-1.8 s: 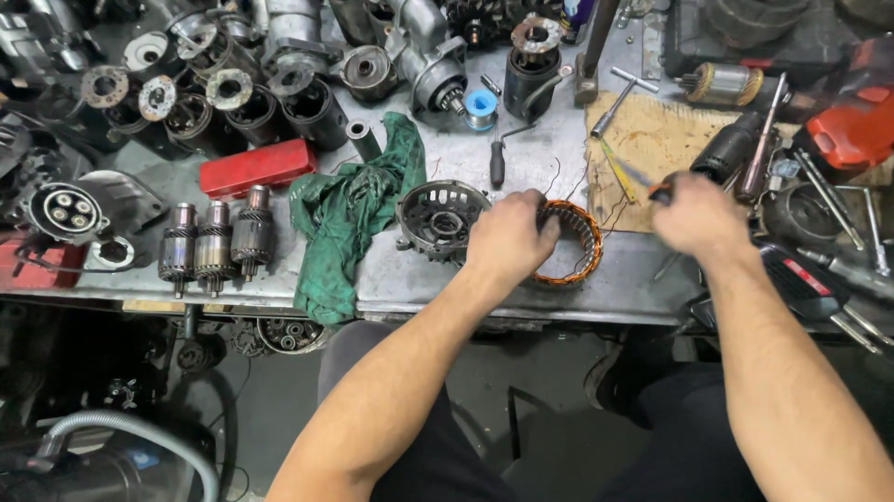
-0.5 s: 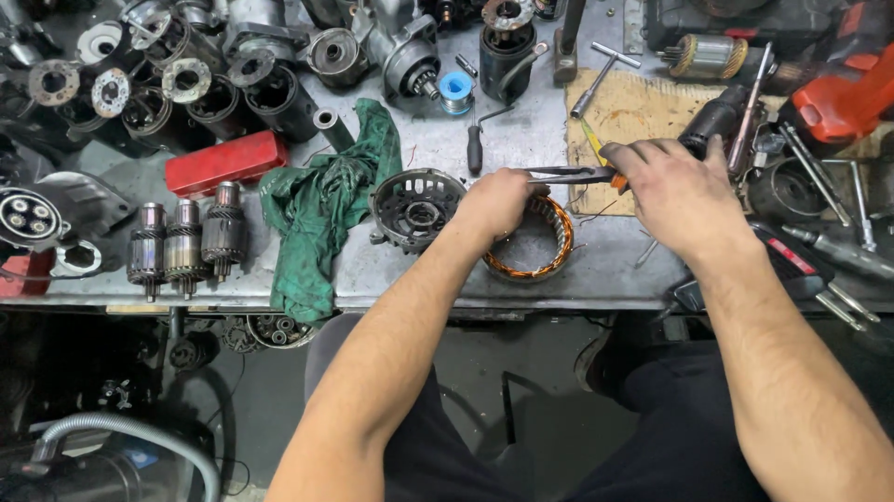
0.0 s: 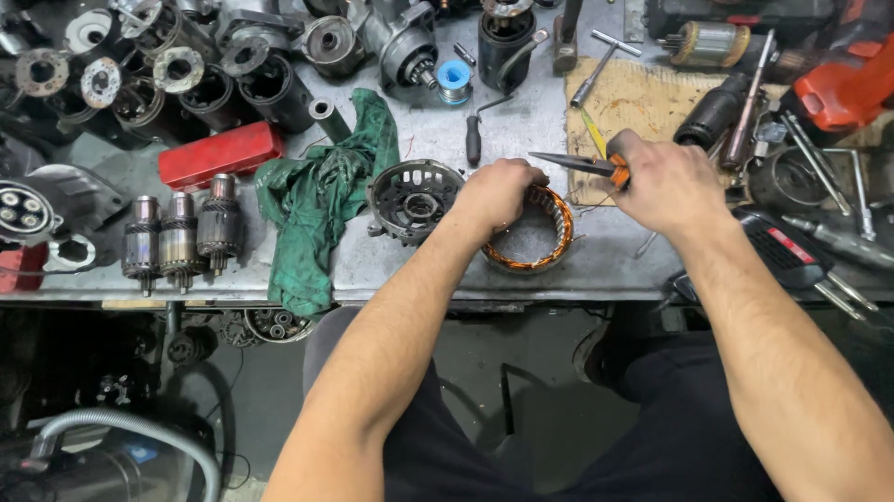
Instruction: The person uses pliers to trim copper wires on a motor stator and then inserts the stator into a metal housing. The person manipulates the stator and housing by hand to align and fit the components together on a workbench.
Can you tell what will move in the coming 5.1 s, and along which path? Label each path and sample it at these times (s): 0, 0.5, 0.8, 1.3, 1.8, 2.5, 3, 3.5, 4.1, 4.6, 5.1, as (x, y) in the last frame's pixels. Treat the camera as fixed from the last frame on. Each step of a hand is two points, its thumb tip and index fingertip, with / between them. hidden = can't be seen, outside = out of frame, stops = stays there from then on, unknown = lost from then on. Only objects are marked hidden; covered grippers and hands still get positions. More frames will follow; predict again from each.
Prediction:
copper-wound stator ring: (528, 229) (529, 225) (527, 226) (524, 226) (530, 224) (531, 225) (530, 222) (531, 224) (560, 203) (549, 213) (551, 212)
orange-handled needle-nose pliers: (606, 169) (687, 163) (620, 189) (616, 191) (688, 171) (604, 228) (600, 229) (595, 234) (646, 191) (657, 192) (632, 200)
left hand: (517, 188)/(540, 185) (519, 189)/(537, 179) (520, 189)/(531, 179) (515, 193)/(533, 182) (521, 187)/(538, 180) (521, 189)/(538, 183) (519, 191)/(535, 185) (521, 182)/(540, 179) (526, 176)/(525, 174) (613, 211)/(622, 201) (581, 205)/(602, 211)
right hand: (614, 189)/(624, 157) (689, 187)/(692, 150) (660, 204)/(632, 159) (638, 210)/(635, 183) (687, 210)/(691, 152) (634, 250)/(612, 198) (631, 254)/(612, 210) (596, 257)/(604, 228) (666, 218)/(668, 163) (662, 214)/(676, 172) (638, 218)/(661, 191)

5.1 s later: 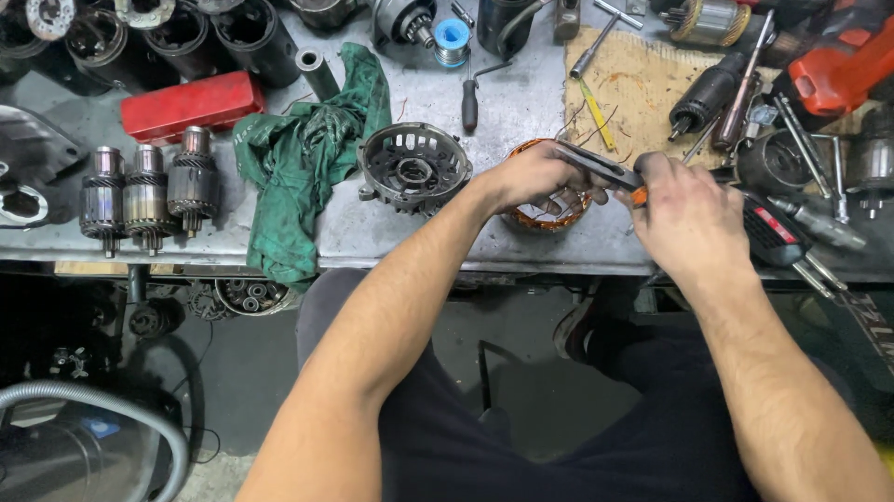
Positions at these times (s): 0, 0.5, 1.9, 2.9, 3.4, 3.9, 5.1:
orange-handled needle-nose pliers: (626, 180) (641, 178) (589, 202) (616, 167) (613, 189) (706, 149) (563, 185)
left hand: (576, 183)/(596, 191) (545, 216)/(572, 201) (563, 220)/(567, 200) (574, 224)/(530, 206) (570, 215)/(530, 202) (553, 220)/(558, 205) (550, 212)/(560, 202)
right hand: (630, 198)/(654, 171) (639, 203)/(655, 163) (612, 222)/(616, 189) (579, 193)/(610, 160) (582, 218)/(601, 169) (701, 171)/(725, 141) (595, 211)/(587, 159)

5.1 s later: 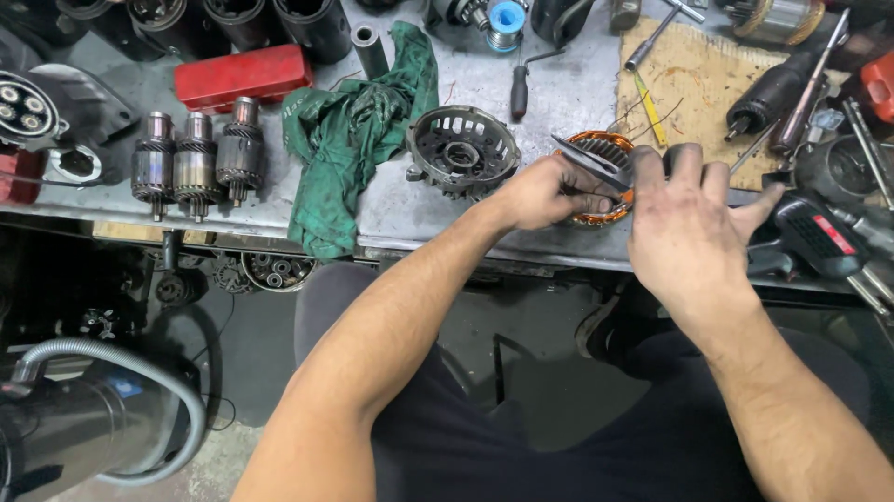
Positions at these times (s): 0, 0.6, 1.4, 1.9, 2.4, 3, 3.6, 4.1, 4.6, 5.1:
copper-wound stator ring: (598, 176) (603, 174) (600, 169) (710, 175) (755, 163) (736, 172) (703, 170) (664, 226) (617, 195) (602, 194)
orange-handled needle-nose pliers: (620, 181) (607, 182) (722, 149) (750, 186) (798, 250) (798, 250) (798, 250) (798, 250) (734, 193) (700, 162)
left hand: (601, 209)/(611, 199) (599, 207)/(596, 212) (565, 197)/(564, 196) (668, 235)/(665, 190) (718, 152)/(734, 127) (688, 131)/(688, 109) (648, 85)/(656, 62) (651, 124)/(652, 89) (596, 156)/(590, 133) (604, 166)/(563, 135)
right hand: (652, 211)/(649, 156) (632, 211)/(641, 154) (716, 179)/(745, 160) (782, 143)/(712, 144) (811, 158)/(746, 126) (795, 164)/(744, 126) (825, 175)/(737, 116) (785, 175)/(649, 156) (705, 138)/(668, 138) (688, 181)/(712, 176)

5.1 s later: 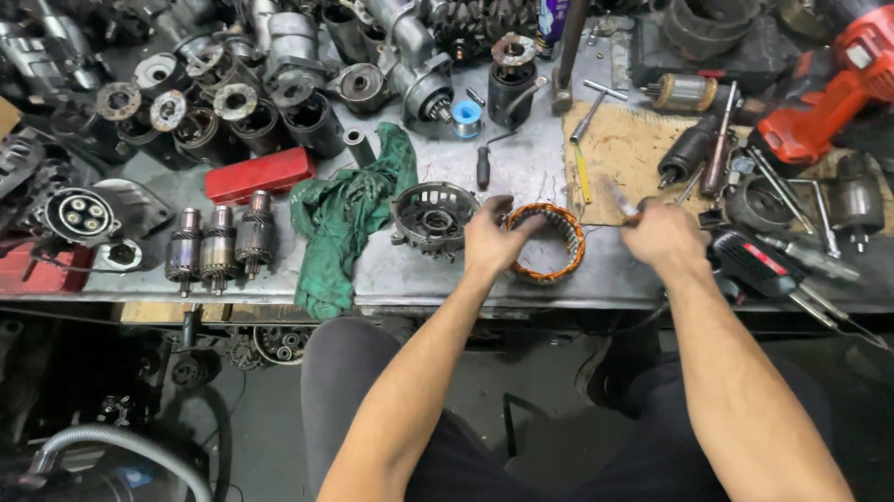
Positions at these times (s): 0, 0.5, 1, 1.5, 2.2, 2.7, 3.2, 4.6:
copper-wound stator ring: (543, 241) (534, 246) (536, 246) (531, 243) (522, 242) (527, 234) (581, 217) (596, 236)
orange-handled needle-nose pliers: (631, 215) (611, 174) (558, 179) (546, 181) (630, 190) (637, 203) stops
left hand: (541, 220)/(510, 200) (529, 191)/(542, 180) (482, 153)/(532, 161) (467, 144)/(536, 156) (465, 198)/(462, 177) (554, 281)/(543, 254) (586, 265)/(583, 227) (533, 195)/(532, 182)
right hand: (624, 230)/(645, 226) (606, 199)/(610, 163) (575, 202)/(576, 176) (565, 200)/(571, 182) (630, 204)/(653, 183) (602, 272)/(615, 232) (659, 194)/(610, 192) (677, 235)/(608, 203)

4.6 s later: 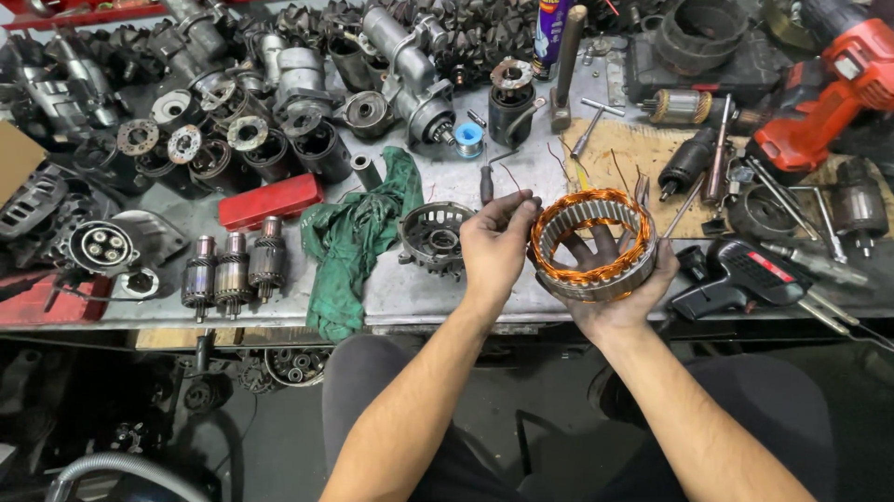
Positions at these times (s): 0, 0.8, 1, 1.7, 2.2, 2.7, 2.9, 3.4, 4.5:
copper-wound stator ring: (594, 244) (590, 257) (596, 249) (694, 215) (692, 238) (625, 262) (612, 273) (609, 264) (568, 214)
round slotted metal housing: (436, 236) (436, 236) (436, 236) (471, 212) (537, 232) (526, 290) stops
left hand: (531, 207)/(530, 195) (522, 193)/(530, 180) (546, 202)/(534, 150) (441, 220)/(429, 217) (498, 238)/(483, 213) (500, 274)/(471, 262) (503, 268)/(476, 272) (553, 275)/(516, 204) (531, 198)/(535, 207)
right hand: (671, 240)/(604, 212) (686, 247)/(642, 204) (692, 241)/(640, 205) (775, 228)/(692, 175) (740, 231)/(716, 200) (623, 290)/(660, 214) (616, 292)/(644, 224) (601, 274)/(638, 216) (613, 221)/(598, 201)

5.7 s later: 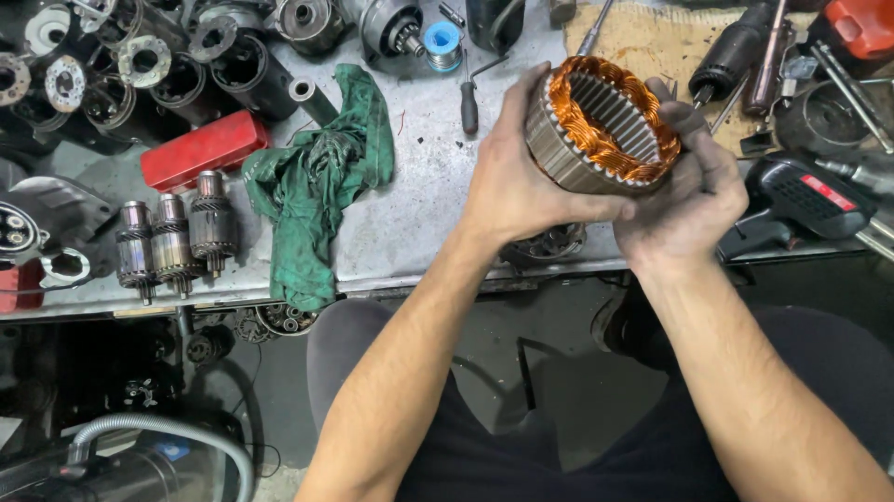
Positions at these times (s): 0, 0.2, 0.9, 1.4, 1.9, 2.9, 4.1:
copper-wound stator ring: (603, 125) (578, 115) (564, 130) (559, 136) (562, 135) (562, 136) (569, 138)
left hand: (622, 212)/(544, 66) (602, 184)/(520, 56) (583, 184)/(511, 86) (587, 192)/(507, 96) (589, 191)/(507, 96) (592, 195)/(508, 99) (598, 201)/(515, 99)
right hand: (699, 142)/(669, 119) (675, 151)/(671, 85) (593, 194)/(593, 178) (597, 200)/(597, 191) (601, 204)/(605, 199) (588, 217)/(591, 195) (611, 197)/(608, 183)

